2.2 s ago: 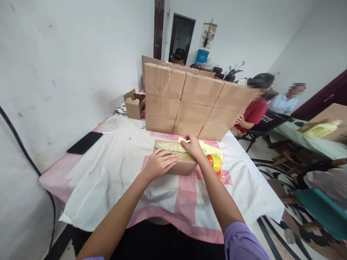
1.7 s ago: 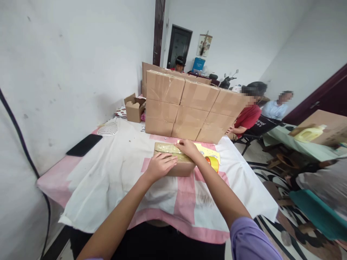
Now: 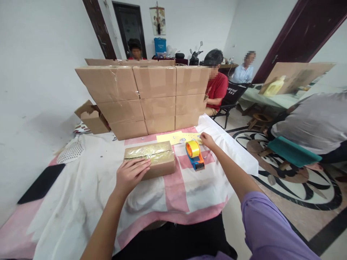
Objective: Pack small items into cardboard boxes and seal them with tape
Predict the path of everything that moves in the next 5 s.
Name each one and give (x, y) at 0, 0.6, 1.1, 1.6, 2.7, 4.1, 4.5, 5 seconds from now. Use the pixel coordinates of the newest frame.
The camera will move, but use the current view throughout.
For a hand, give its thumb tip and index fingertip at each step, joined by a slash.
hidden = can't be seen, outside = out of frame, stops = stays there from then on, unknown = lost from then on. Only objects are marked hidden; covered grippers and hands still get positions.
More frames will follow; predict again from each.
small taped cardboard box: (151, 160) (151, 160) (151, 160) (151, 160) (148, 161) (149, 165) (148, 167) (200, 133)
small white sticker: (201, 137) (184, 140) (194, 142) (212, 169) (172, 160) hidden hidden hidden
left hand: (147, 167)/(151, 164) (172, 143)/(173, 141) (195, 140)/(194, 141) (197, 132)/(194, 130) (140, 144)/(137, 150) (145, 146)/(142, 150) (146, 148)/(144, 154) (143, 167)/(144, 161)
right hand: (201, 136)/(199, 138) (189, 140)/(186, 141) (202, 144)/(198, 143) (215, 172)/(214, 170) (174, 160)/(173, 163) (173, 180)/(170, 161) (165, 187)/(173, 151) (220, 154)/(245, 135)

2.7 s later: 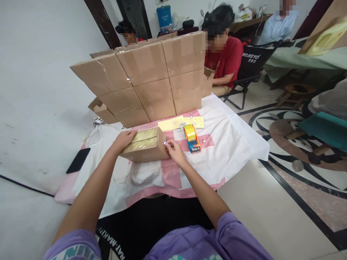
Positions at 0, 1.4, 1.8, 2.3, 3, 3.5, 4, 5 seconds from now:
small taped cardboard box: (144, 145) (147, 148) (146, 150) (196, 116) (217, 100) stops
cardboard box with torn flaps: (103, 111) (103, 111) (103, 111) (103, 111) (103, 111) (103, 111) (101, 109) (129, 142)
small white sticker: (165, 144) hidden hidden hidden hidden (217, 108) stops
left hand: (136, 131)/(137, 136) (140, 132)/(141, 136) (141, 133)/(142, 139) (143, 150)/(145, 145) (150, 157)/(150, 148) (143, 155)/(143, 148) (144, 154)/(146, 152) (114, 161)/(117, 158)
right hand: (166, 144)/(166, 147) (168, 161)/(166, 145) (158, 167)/(166, 136) (205, 137)/(240, 113) (201, 112)/(207, 110) (107, 125)/(106, 122) (101, 115)/(103, 114) (139, 140)/(144, 140)

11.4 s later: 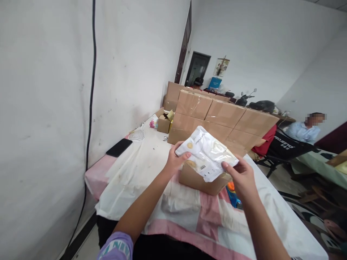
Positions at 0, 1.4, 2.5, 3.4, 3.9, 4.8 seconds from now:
cardboard box with torn flaps: (203, 181) (212, 170) (215, 172) (211, 171) (210, 172) (209, 175)
left hand: (191, 154)/(188, 146) (198, 170)/(199, 170) (199, 172)/(201, 172) (193, 168)/(191, 148) (190, 159)/(187, 148) (184, 156)/(181, 147)
right hand: (222, 163)/(224, 157) (246, 161)/(243, 170) (231, 173)/(225, 172) (221, 174)/(222, 167) (223, 175)/(226, 164) (227, 175)/(226, 167)

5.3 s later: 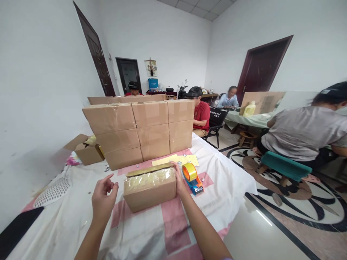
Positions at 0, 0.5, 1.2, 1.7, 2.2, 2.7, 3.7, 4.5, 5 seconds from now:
orange and blue tape dispenser: (192, 178) (192, 178) (192, 178) (192, 178) (192, 178) (192, 178) (193, 188) (201, 203) (212, 182)
left hand: (117, 183)/(113, 175) (119, 182)/(116, 177) (120, 183)/(120, 180) unknown
right hand: (174, 171)/(171, 163) (173, 171)/(171, 163) (173, 171)/(171, 163) (173, 171)/(171, 163) (173, 172)/(171, 164) (175, 169)/(174, 161) (193, 182)/(191, 182) (209, 198)/(199, 206) (227, 175)/(212, 179)

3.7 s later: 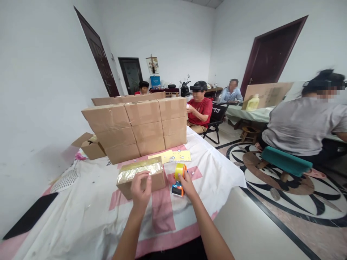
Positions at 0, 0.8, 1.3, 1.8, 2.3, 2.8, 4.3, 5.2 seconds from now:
cardboard box with torn flaps: (141, 178) (141, 178) (141, 178) (141, 178) (141, 178) (141, 178) (132, 179) (141, 173)
orange and blue tape dispenser: (179, 179) (180, 189) (191, 171) (186, 196) (200, 185) (188, 172) stops
left hand: (149, 176)/(150, 177) (177, 199)/(179, 199) (186, 209)/(187, 217) (188, 229)/(187, 241) (109, 188)/(114, 187) (121, 169)/(127, 172) (100, 175)/(108, 173) (123, 180)/(125, 179)
right hand: (179, 173)/(178, 174) (185, 186)/(178, 193) (203, 167)/(192, 170) (203, 180)/(191, 192) (217, 176)/(202, 189) (180, 164)/(186, 160) (113, 170)/(121, 170) (170, 147)/(171, 148)

